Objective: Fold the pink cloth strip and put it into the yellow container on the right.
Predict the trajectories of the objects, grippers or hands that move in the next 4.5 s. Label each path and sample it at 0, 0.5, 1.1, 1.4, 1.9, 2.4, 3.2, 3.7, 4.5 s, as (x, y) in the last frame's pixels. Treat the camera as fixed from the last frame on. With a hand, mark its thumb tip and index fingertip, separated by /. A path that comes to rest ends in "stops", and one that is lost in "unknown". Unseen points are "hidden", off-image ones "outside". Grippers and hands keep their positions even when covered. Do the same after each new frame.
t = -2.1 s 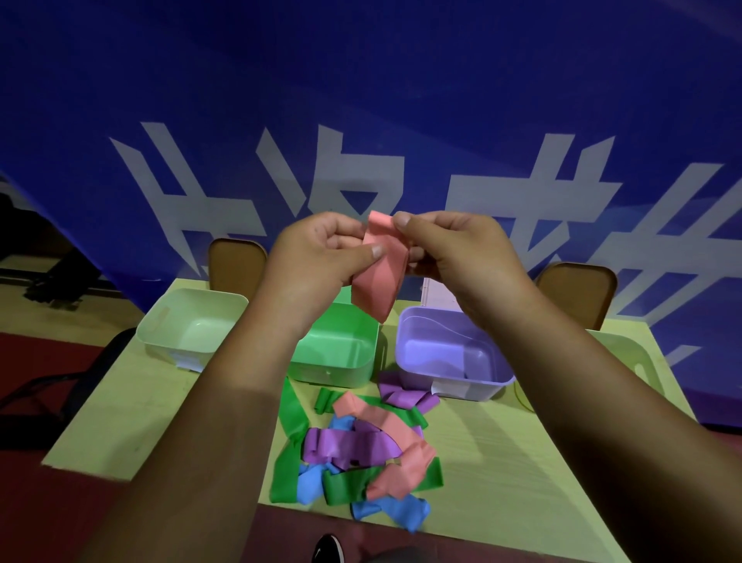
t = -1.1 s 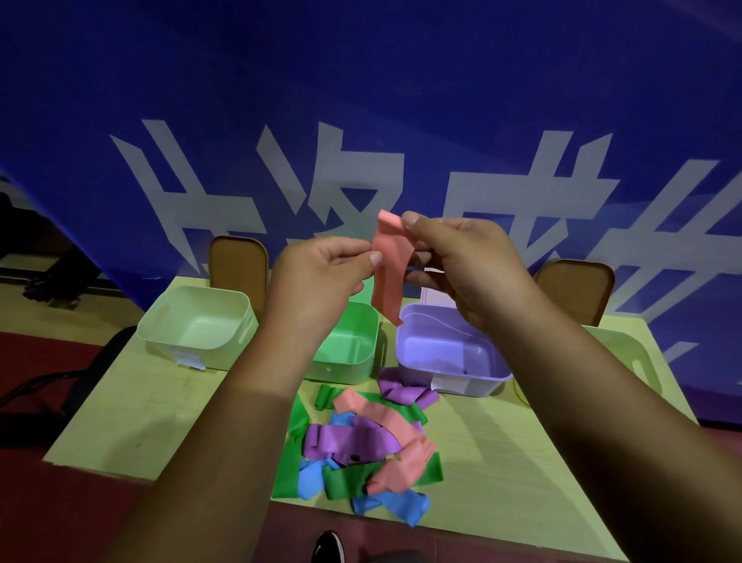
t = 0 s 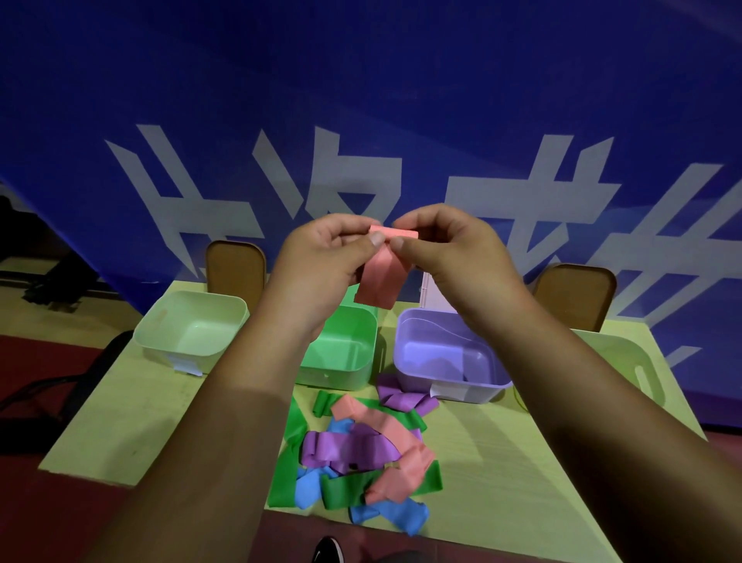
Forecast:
pink cloth strip: (384, 268) (388, 258) (384, 263) (376, 263) (380, 261) (378, 259) (371, 252) (363, 248) (443, 290)
left hand: (375, 240)/(378, 229) (374, 232)/(371, 220) (369, 240)/(366, 225) (366, 240)/(364, 224) (364, 240)/(365, 232) (364, 239)/(363, 232) (359, 243)/(358, 236) (357, 256)/(351, 230) (433, 295)/(431, 278)
right hand: (399, 241)/(400, 228) (401, 224)/(396, 220) (402, 230)/(396, 221) (399, 233)/(394, 224) (398, 244)/(394, 224) (394, 236)/(390, 226) (386, 248)/(383, 236) (382, 251)/(377, 241) (448, 302)/(448, 294)

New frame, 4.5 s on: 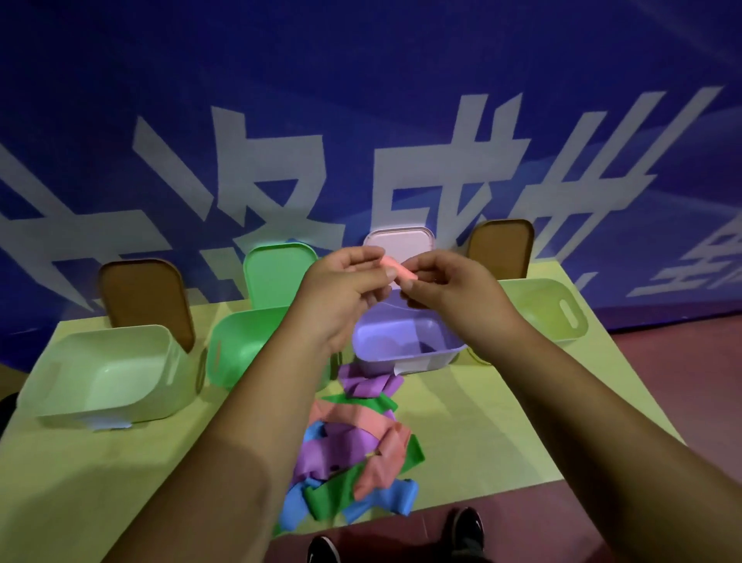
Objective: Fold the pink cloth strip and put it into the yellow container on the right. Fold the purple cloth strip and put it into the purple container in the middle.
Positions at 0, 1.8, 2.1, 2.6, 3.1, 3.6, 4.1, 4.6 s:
pink cloth strip: (398, 270) (536, 316) (542, 320) (537, 321) stops
purple cloth strip: (347, 447) (347, 447) (347, 447) (347, 447) (347, 447) (350, 438) (344, 427) (315, 359)
left hand: (388, 279)/(382, 261) (531, 311)/(522, 314) (540, 315)/(529, 320) (524, 296)/(524, 298) (384, 328)/(387, 328) (328, 441)/(336, 426) (333, 440)/(328, 427) (327, 371)/(311, 354)
right hand: (405, 283)/(403, 274) (583, 293)/(577, 295) (582, 293)/(576, 296) (569, 287)/(560, 292) (429, 325)/(426, 328) (356, 399)/(353, 402) (350, 417)/(340, 419) (331, 339)/(340, 345)

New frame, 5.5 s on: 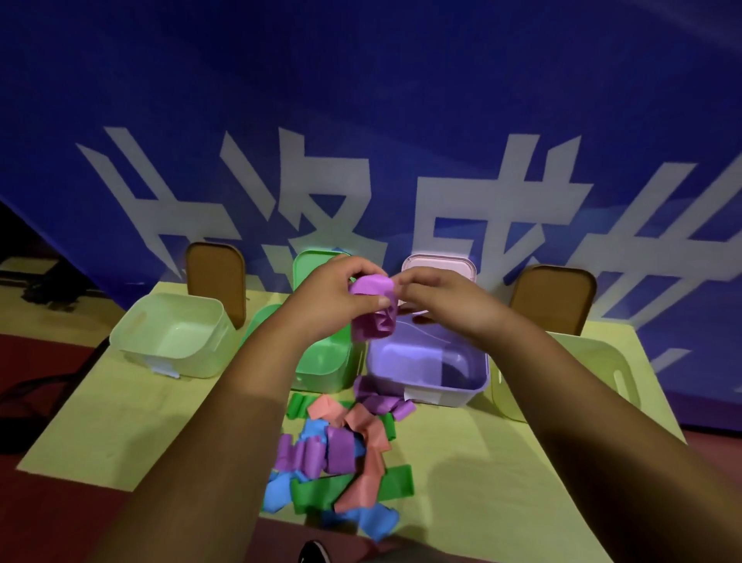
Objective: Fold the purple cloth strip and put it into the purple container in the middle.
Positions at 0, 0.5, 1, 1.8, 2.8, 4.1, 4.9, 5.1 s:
purple cloth strip: (373, 305) (387, 308) (379, 269) (411, 290) (417, 304) (381, 297) (378, 306) (374, 280)
left hand: (388, 302)/(383, 281) (371, 311)/(375, 284) (332, 266)/(343, 257) (368, 292)/(351, 294) (387, 278)/(403, 237) (365, 245)/(375, 233) (358, 224)/(364, 224) (353, 217)/(358, 217)
right hand: (395, 290)/(386, 291) (407, 277)/(402, 286) (428, 257)/(413, 255) (451, 268)/(444, 282) (414, 258)/(407, 265) (387, 270)/(381, 247) (390, 237)/(380, 233) (390, 227)/(380, 224)

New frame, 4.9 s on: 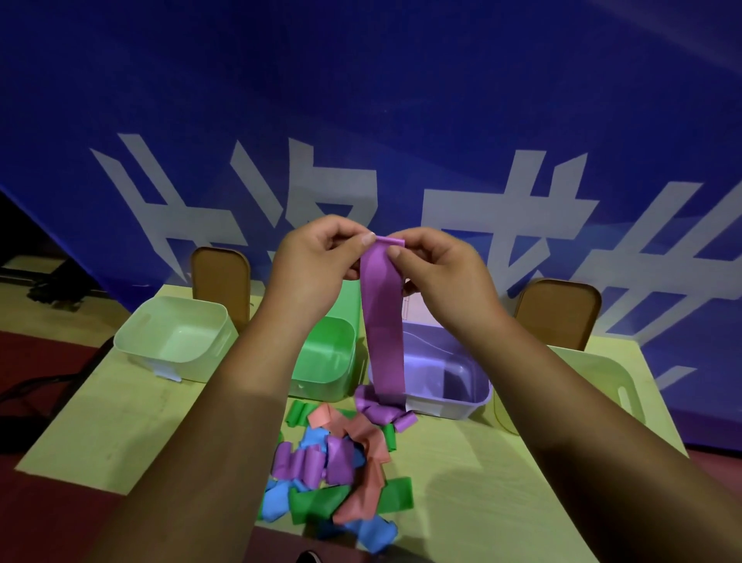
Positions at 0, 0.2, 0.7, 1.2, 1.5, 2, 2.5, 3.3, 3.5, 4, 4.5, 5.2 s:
purple cloth strip: (384, 318) (381, 292) (382, 305) (369, 287) (364, 298) (359, 284) (362, 296) (371, 298) (372, 295) (379, 300) stops
left hand: (366, 236)/(371, 236) (361, 229)/(365, 229) (362, 226)/(366, 225) (355, 226)/(357, 224) (350, 221)/(352, 219) (344, 227)/(342, 218) (347, 216)/(348, 219) (353, 214)/(354, 221) (356, 221)/(355, 224) (361, 231)/(364, 228) (365, 244)/(364, 232) (363, 249)/(362, 230)
right hand: (397, 249)/(387, 245) (397, 240)/(388, 236) (394, 234)/(385, 234) (395, 231)/(382, 235) (392, 222)/(378, 229) (369, 229)/(367, 228) (369, 228)/(368, 229) (377, 217)/(371, 229) (378, 221)/(373, 230) (390, 224)/(381, 232) (392, 234)/(380, 233) (384, 237)/(375, 236)

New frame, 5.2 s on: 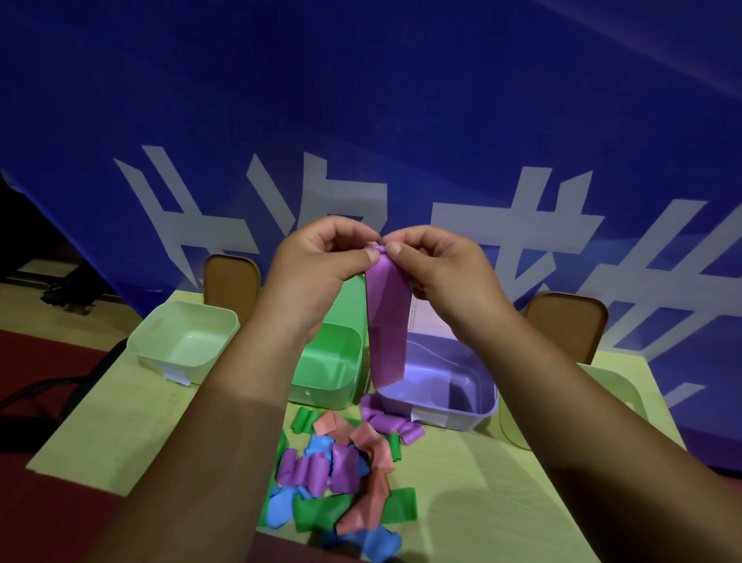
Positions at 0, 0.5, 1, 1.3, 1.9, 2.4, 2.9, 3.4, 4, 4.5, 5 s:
purple cloth strip: (388, 313) (379, 311) (367, 316) (383, 314) (383, 330) (382, 327) (378, 299) (387, 300) (393, 301) stops
left hand: (375, 259)/(375, 240) (376, 257)/(372, 249) (371, 251)/(371, 242) (372, 248)/(372, 248) (375, 271)/(371, 255) (367, 272)/(367, 259) (364, 259)/(365, 241) (379, 249)/(373, 232) (386, 253)/(383, 234) (394, 260)/(392, 241) (395, 253)/(396, 236)
right hand: (395, 247)/(387, 247) (392, 254)/(387, 247) (393, 255)/(393, 251) (390, 259)/(392, 256) (391, 263)/(388, 264) (390, 269)/(386, 255) (388, 252)/(384, 247) (396, 241)/(394, 234) (404, 250)/(400, 242) (413, 254)/(412, 242) (415, 256)/(413, 244)

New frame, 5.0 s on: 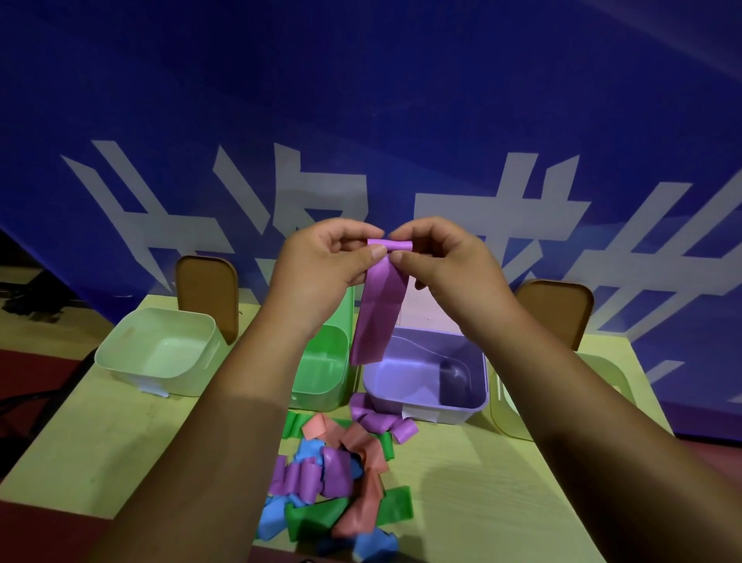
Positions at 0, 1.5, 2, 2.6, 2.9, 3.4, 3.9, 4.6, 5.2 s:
left hand: (378, 253)/(378, 234) (373, 254)/(369, 237) (371, 249)/(362, 231) (372, 260)/(364, 237) (371, 263)/(360, 234) (359, 253)/(355, 233) (359, 258)/(356, 233) (364, 270)/(363, 242) (369, 265)/(368, 250)
right hand: (399, 255)/(396, 242) (396, 246)/(396, 232) (398, 254)/(394, 228) (401, 249)/(391, 241) (395, 251)/(387, 239) (390, 246)/(384, 232) (398, 247)/(386, 239) (401, 255)/(383, 252) (401, 258)/(389, 243)

